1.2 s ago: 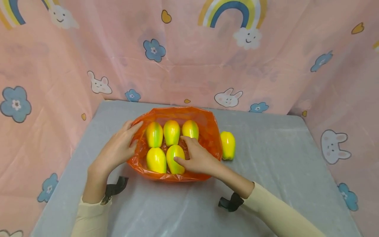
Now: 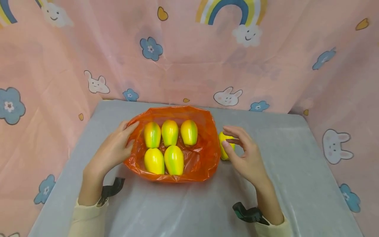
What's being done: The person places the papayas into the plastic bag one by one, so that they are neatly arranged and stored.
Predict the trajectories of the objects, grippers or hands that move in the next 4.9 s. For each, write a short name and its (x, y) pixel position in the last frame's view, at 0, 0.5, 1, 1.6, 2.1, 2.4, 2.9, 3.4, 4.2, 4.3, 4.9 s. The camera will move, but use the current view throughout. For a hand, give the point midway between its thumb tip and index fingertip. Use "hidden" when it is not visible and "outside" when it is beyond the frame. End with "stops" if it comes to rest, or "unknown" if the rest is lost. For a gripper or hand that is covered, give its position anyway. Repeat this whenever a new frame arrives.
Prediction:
right hand: (228, 137) (237, 134) (232, 138) (230, 139) (231, 140) (231, 140) (231, 141) (233, 139) stops

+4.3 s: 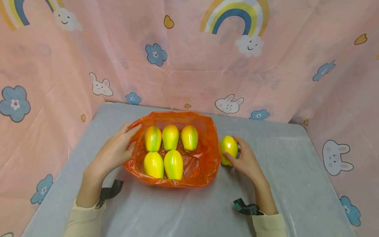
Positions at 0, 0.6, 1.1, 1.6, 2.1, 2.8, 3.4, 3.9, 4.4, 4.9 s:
yellow-green papaya: (229, 150) (228, 148) (229, 146) (236, 143) (231, 139) (199, 137) (188, 147) (187, 155) (189, 158) (190, 160)
right hand: (234, 144) (234, 144) (236, 141) (244, 139) (238, 135) (206, 134) (193, 141) (193, 149) (194, 152) (195, 154)

